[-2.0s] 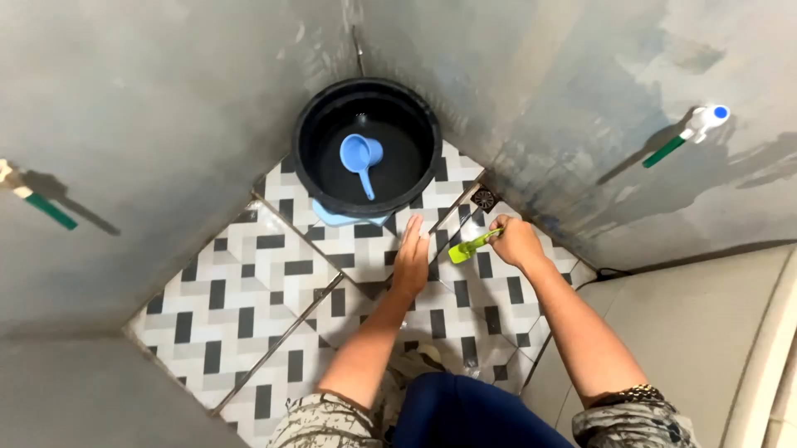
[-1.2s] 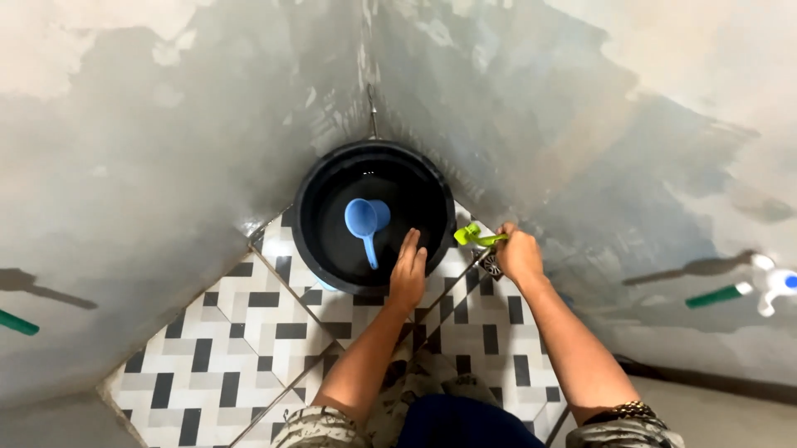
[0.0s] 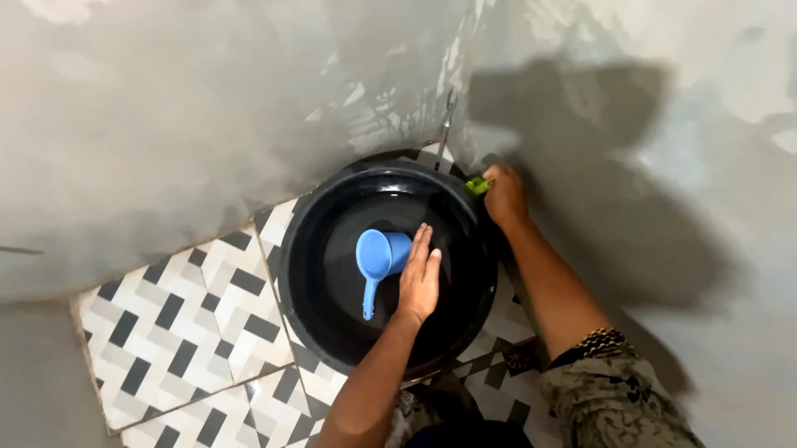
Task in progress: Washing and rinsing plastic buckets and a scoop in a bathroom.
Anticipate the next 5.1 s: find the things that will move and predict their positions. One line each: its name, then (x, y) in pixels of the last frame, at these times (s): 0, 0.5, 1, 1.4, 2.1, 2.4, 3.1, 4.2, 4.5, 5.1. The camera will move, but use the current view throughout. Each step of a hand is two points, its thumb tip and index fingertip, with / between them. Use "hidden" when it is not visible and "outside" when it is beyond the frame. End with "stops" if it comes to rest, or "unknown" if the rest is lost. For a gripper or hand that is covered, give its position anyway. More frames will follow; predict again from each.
blue plastic water scoop: (381, 255) (381, 255) (381, 255) (381, 255) (348, 201) (344, 224) (229, 345) hidden hidden hidden
left hand: (435, 252)/(428, 227) (430, 254)/(423, 231) (391, 265)/(385, 241) (350, 261)/(346, 241) (341, 258)/(337, 239) (336, 265)/(332, 246) (280, 280)/(274, 250) outside outside outside
right hand: (493, 183)/(486, 177) (500, 187)/(493, 151) (469, 229)/(466, 204) (410, 243)/(413, 226) (376, 229)/(384, 225) (402, 248)/(399, 231) (405, 293)/(399, 276) (253, 380)/(248, 352) (181, 269)/(195, 262) unknown

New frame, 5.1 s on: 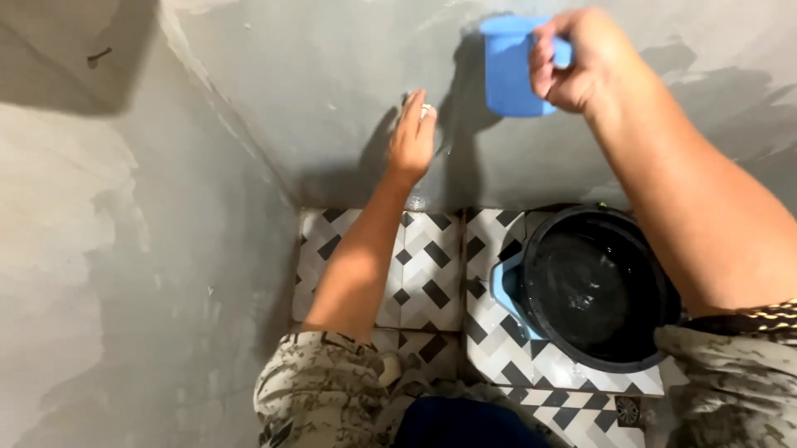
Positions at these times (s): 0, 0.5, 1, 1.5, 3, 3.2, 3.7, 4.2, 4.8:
blue plastic water scoop: (521, 66) (555, 81) (503, 50) (521, 51) outside outside outside outside outside
left hand: (429, 111)/(421, 91) (424, 105)/(421, 86) (413, 92)/(405, 70) (386, 84)/(380, 63) (286, 59)/(274, 35) (279, 66)/(265, 44) (265, 80)/(252, 59) (231, 79)/(217, 58) (231, 97)/(219, 78)
right hand: (544, 29)/(552, 34) (591, 46)/(575, 66) outside (558, 21)/(538, 41) outside outside outside unknown

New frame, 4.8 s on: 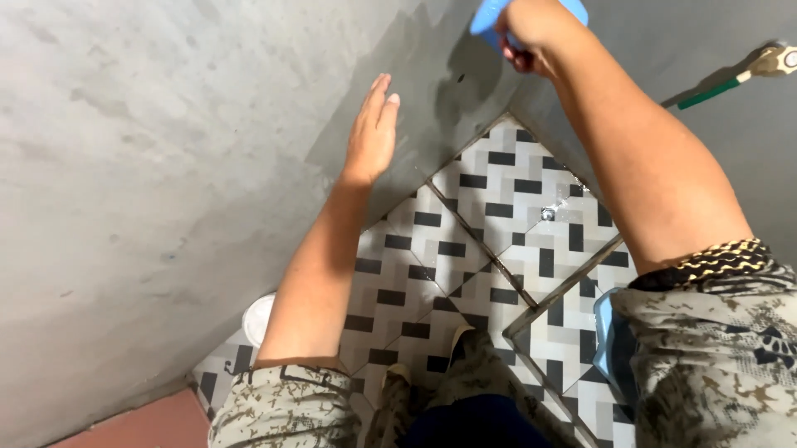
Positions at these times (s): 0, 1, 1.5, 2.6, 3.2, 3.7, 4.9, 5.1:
blue plastic water scoop: (501, 20) (457, 74) (473, 133) (433, 234) (523, 328) (608, 388) (563, 394) (567, 386)
left hand: (390, 99)/(385, 77) (374, 121)/(369, 101) (355, 136)/(352, 118) (363, 235)/(363, 218) (487, 329)/(486, 312) (586, 380)/(581, 363) (585, 374)/(579, 365) (587, 381)/(581, 372)
right hand: (500, 29)/(505, 39) (460, 79)/(463, 82) (481, 126)/(482, 129) (452, 263)/(452, 259) (533, 381)/(529, 357) (602, 423)/(599, 411) (543, 403)/(556, 403) (577, 418)/(570, 416)

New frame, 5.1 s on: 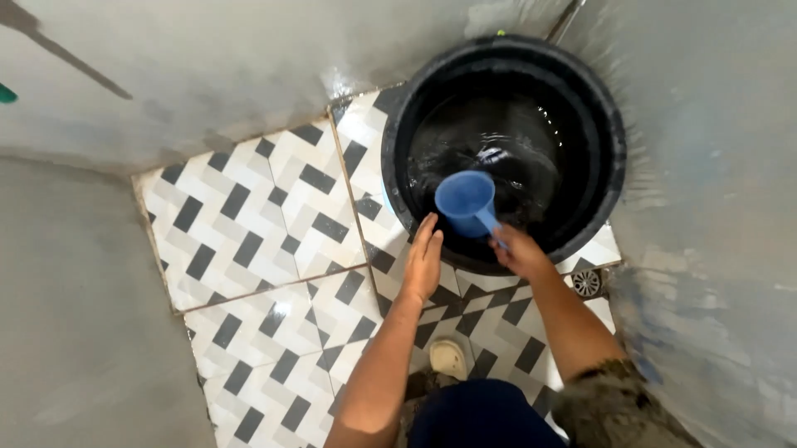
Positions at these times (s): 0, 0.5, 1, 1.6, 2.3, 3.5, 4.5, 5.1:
blue plastic water scoop: (468, 204) (531, 219) (684, 247) (677, 15) hidden outside hidden hidden
left hand: (438, 232)/(435, 216) (467, 241)/(466, 213) (550, 256)/(540, 201) outside unknown
right hand: (496, 229)/(491, 229) (588, 290)/(567, 271) (775, 340)/(741, 334) outside unknown

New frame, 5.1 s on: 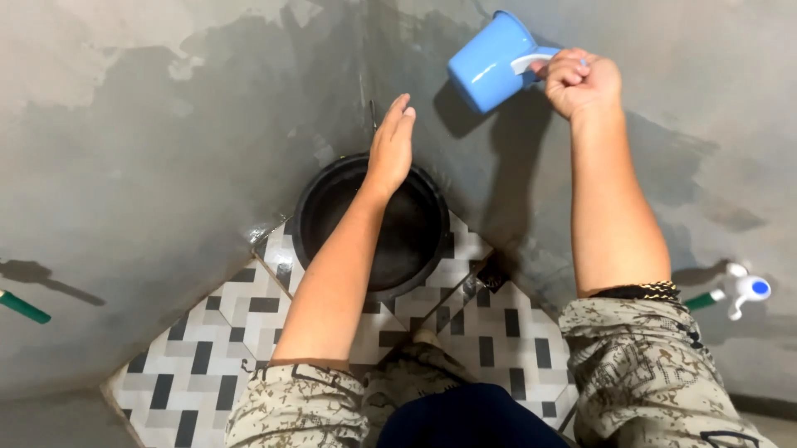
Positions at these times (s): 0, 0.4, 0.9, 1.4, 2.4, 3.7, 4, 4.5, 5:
blue plastic water scoop: (493, 62) (539, 83) (520, 97) (525, 107) (580, 136) (645, 262) (644, 276) (607, 296) (605, 287)
left hand: (409, 110)/(407, 94) (445, 114)/(443, 98) (451, 122)/(450, 106) (465, 127)/(462, 111) (521, 152)/(519, 134) (601, 250)/(598, 232) (584, 247)/(580, 230) (558, 259)/(552, 242) (546, 254)/(540, 237)
right hand: (569, 55)/(537, 58) (610, 65)/(579, 77) (601, 88)/(564, 97) (594, 90)/(564, 105) (639, 139)/(613, 145) (681, 230)/(680, 233) (684, 252)/(682, 256) (613, 258)/(615, 269) (620, 266)/(617, 269)

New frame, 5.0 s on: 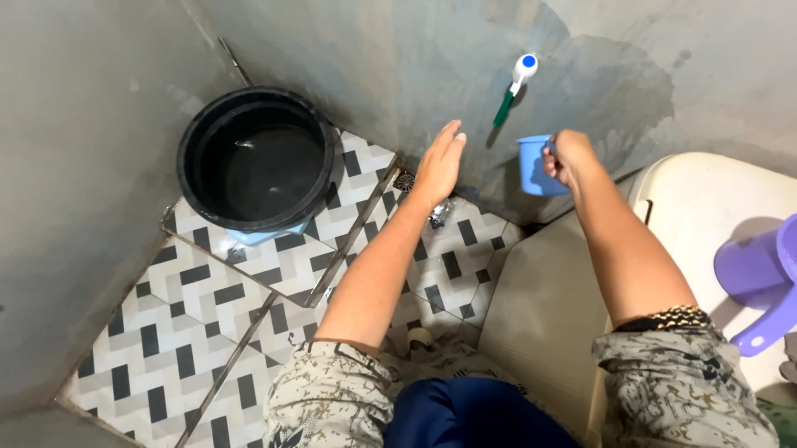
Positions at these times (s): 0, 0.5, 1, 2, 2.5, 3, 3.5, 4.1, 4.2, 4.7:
blue plastic water scoop: (542, 165) (485, 188) (391, 175) (277, 178) (297, 190) (323, 207) (313, 210) (267, 175) (269, 169) (340, 155)
left hand: (460, 137)/(456, 122) (419, 166)/(416, 152) (312, 194)/(313, 182) (202, 194)/(209, 186) (218, 204)/(223, 196) (231, 210)/(237, 205) (238, 217)/(243, 213) (237, 193)/(244, 186) (237, 186)/(244, 179) (279, 160)/(287, 150)
right hand: (553, 140)/(551, 143) (502, 177)/(499, 182) (409, 175)/(405, 183) (296, 186)/(299, 188) (308, 199)/(318, 191) (326, 216)/(332, 216) (323, 219)/(327, 218) (296, 191)/(293, 192) (298, 185)/(294, 186) (375, 175)/(369, 180)

